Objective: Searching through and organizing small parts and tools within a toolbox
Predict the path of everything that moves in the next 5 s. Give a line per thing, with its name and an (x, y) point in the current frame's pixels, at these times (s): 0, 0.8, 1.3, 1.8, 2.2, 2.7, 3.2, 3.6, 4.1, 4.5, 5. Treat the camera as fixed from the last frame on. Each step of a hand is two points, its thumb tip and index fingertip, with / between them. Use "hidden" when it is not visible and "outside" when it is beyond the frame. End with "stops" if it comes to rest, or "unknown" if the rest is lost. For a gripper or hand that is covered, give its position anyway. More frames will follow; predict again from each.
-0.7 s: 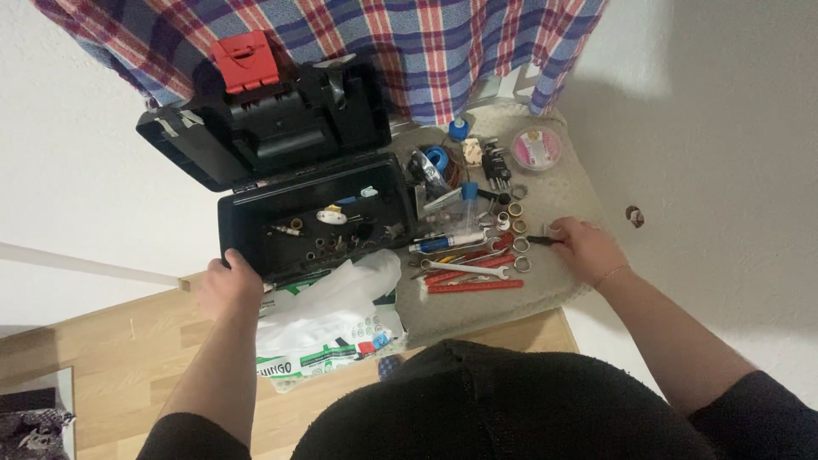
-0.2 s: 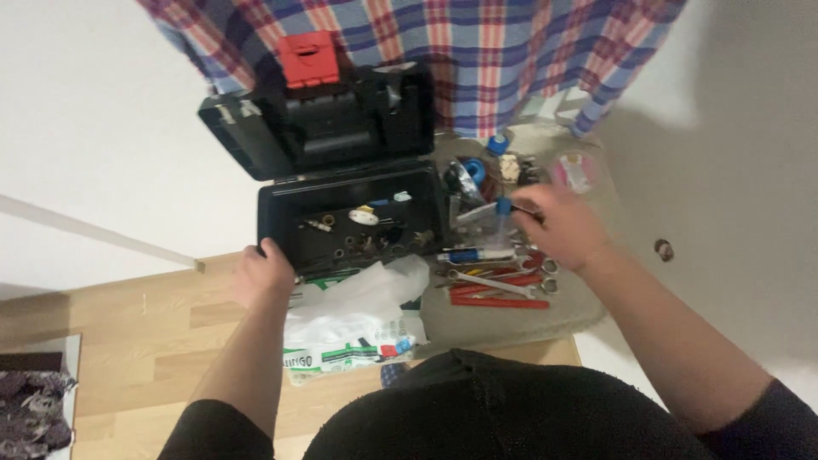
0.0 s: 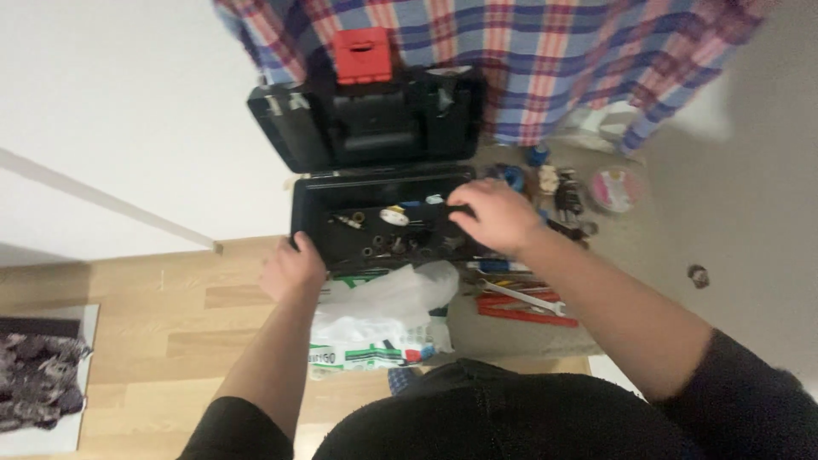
white oval plastic part: (394, 217) (399, 209) (563, 181) (550, 202) (548, 204) (549, 213) stops
thin metal bit: hidden hidden (409, 223) (409, 223) (409, 223) (409, 223) (406, 219) (403, 216) (508, 218) (466, 289) (463, 298)
right hand: (455, 215)/(455, 200) (407, 221)/(410, 204) (569, 171)/(569, 176) (555, 191)/(562, 198) (552, 190)/(573, 209) (413, 219)/(414, 212) (423, 219)/(425, 223) (414, 221)/(419, 215) (510, 227)/(520, 221) (477, 313)/(487, 308) (459, 306)/(480, 303)

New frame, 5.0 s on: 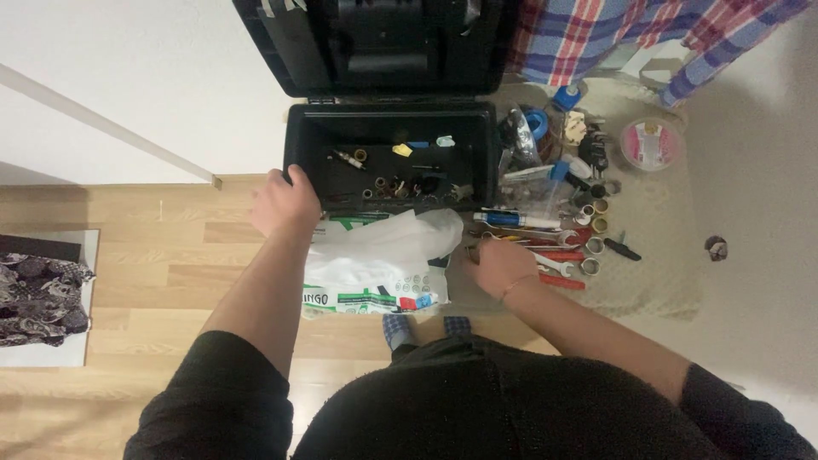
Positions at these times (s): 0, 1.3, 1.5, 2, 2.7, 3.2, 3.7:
small dark metal bit: (423, 166) (414, 157) (413, 156) (417, 157) (442, 147) (477, 250) hidden
left hand: (294, 167)/(285, 184) (308, 181)/(302, 198) (306, 180)/(303, 196) (304, 179)/(298, 193) (304, 174)/(298, 189) (305, 165)/(291, 183) (286, 219)/(274, 236)
right hand: (466, 266)/(488, 265) (433, 171)/(432, 166) (412, 165)/(419, 158) (418, 139)/(419, 144) (447, 144)/(456, 132) (482, 261)/(488, 256) (460, 252)/(472, 247)

